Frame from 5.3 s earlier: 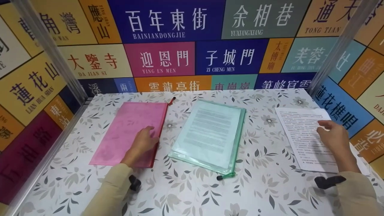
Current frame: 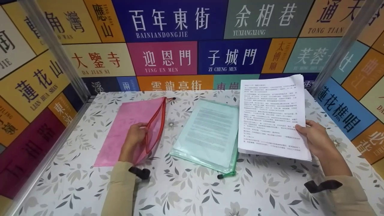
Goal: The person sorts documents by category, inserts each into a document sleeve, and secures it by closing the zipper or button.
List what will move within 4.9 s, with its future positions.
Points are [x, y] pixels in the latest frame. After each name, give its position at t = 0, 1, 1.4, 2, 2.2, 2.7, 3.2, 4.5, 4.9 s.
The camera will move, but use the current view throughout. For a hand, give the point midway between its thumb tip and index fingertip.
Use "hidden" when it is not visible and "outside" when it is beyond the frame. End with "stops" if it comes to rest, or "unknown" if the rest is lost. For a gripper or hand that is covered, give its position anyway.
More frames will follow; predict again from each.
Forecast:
pink zipper document sleeve: [132, 131] [134, 130] [135, 129] [138, 126] [138, 125] [139, 125] [140, 126] [138, 134] [139, 134]
stack of printed white papers: [273, 118] [237, 123] [225, 124] [215, 123] [211, 124] [202, 123] [197, 128] [191, 123] [197, 123]
left hand: [152, 124] [152, 124] [151, 125] [153, 117] [154, 116] [155, 116] [155, 116] [163, 123] [169, 126]
right hand: [297, 119] [261, 121] [248, 121] [239, 120] [235, 120] [225, 122] [220, 126] [214, 119] [220, 118]

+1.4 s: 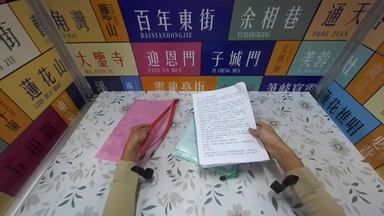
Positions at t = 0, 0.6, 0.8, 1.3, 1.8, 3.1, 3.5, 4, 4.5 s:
stack of printed white papers: [228, 126] [217, 125] [214, 125] [205, 124] [200, 129] [194, 124] [200, 124] stops
left hand: [154, 125] [156, 118] [157, 116] [158, 116] [158, 116] [166, 123] [171, 126] [170, 127] [166, 124]
right hand: [252, 123] [242, 122] [238, 122] [228, 123] [223, 127] [217, 120] [223, 120] [223, 121] [224, 122]

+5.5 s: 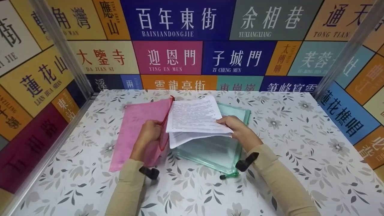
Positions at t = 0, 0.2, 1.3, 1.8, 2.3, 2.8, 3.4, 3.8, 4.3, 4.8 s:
stack of printed white papers: [196, 119] [195, 118] [193, 122] [190, 119] [187, 119] [184, 121] [182, 120] [183, 120] [178, 121] [174, 124]
right hand: [219, 117] [219, 117] [217, 113] [212, 105] [206, 107] [206, 110] [206, 110] [205, 111] [200, 113] [202, 110]

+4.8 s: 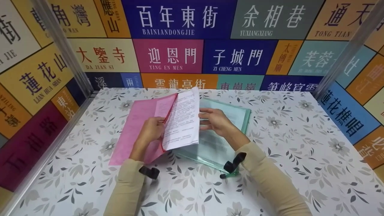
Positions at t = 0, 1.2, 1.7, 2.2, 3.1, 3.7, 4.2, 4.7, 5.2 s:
pink zipper document sleeve: [145, 128] [150, 127] [153, 127] [153, 126] [156, 129] [154, 130] stops
stack of printed white papers: [175, 122] [162, 124] [158, 125] [156, 126] [157, 128] [155, 130] stops
left hand: [169, 119] [172, 117] [174, 118] [175, 118] [174, 121] [171, 124] [172, 127] [171, 129] [177, 133]
right hand: [202, 109] [186, 113] [182, 115] [180, 117] [185, 113] [189, 93] [185, 86] [188, 90] [188, 92]

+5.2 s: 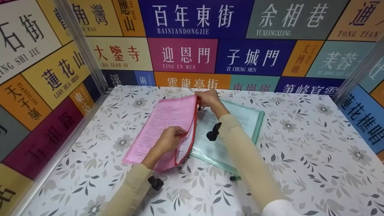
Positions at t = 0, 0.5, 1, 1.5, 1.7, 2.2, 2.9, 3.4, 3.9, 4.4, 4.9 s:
pink zipper document sleeve: [164, 131] [165, 129] [165, 126] [165, 127] [165, 127] [165, 127] [166, 127] [170, 127] [171, 128] [177, 127] [180, 126]
stack of printed white papers: [165, 130] [165, 128] [165, 126] [165, 127] [165, 127] [165, 127] [166, 126] [170, 126] [171, 127] [177, 126] [180, 125]
left hand: [188, 133] [192, 132] [203, 115] [205, 109] [206, 107] [207, 110] [204, 117] [199, 127] [193, 139] [189, 159] [183, 171]
right hand: [200, 92] [199, 92] [200, 92] [201, 92] [201, 92] [202, 93] [204, 92] [208, 90] [208, 90] [215, 88] [218, 86]

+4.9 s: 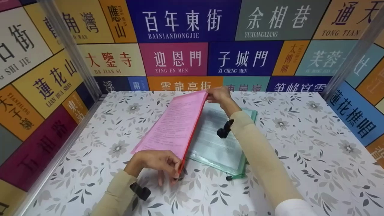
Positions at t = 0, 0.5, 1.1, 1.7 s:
left hand: [179, 173] [174, 185] [180, 165] [179, 143]

